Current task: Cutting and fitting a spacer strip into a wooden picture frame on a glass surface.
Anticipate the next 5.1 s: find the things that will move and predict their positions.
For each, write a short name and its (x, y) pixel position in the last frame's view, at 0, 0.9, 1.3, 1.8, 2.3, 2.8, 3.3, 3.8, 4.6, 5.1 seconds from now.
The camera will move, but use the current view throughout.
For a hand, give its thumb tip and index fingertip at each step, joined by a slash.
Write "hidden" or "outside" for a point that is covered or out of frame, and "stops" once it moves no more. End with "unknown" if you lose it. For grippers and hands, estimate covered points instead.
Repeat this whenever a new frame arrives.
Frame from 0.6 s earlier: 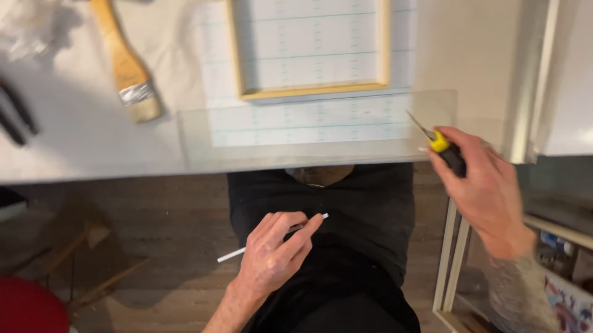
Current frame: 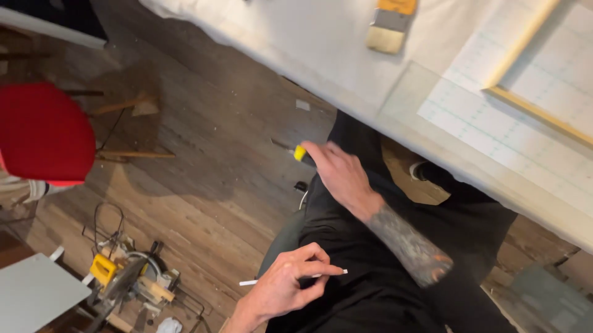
thin white spacer strip: (295, 277) (421, 223) (426, 265) (424, 267) (430, 262) (424, 269) (429, 269) (427, 273) (431, 276) (431, 276)
yellow and black utility knife: (308, 156) (460, 262) (474, 294) (471, 293) (468, 294) (484, 290) (476, 297) stops
left hand: (324, 281)/(341, 271) (427, 223)/(442, 210) (451, 239)/(468, 231) (450, 243)/(468, 232) (448, 243)/(467, 234) (450, 245)/(466, 234) (450, 247)/(469, 237) (449, 248)/(467, 240) stops
right hand: (322, 169)/(309, 147) (461, 237)/(452, 231) (472, 250)/(457, 239) (465, 250)/(455, 242) (464, 253)/(453, 242) (456, 254)/(465, 241) (463, 256)/(455, 245) stops

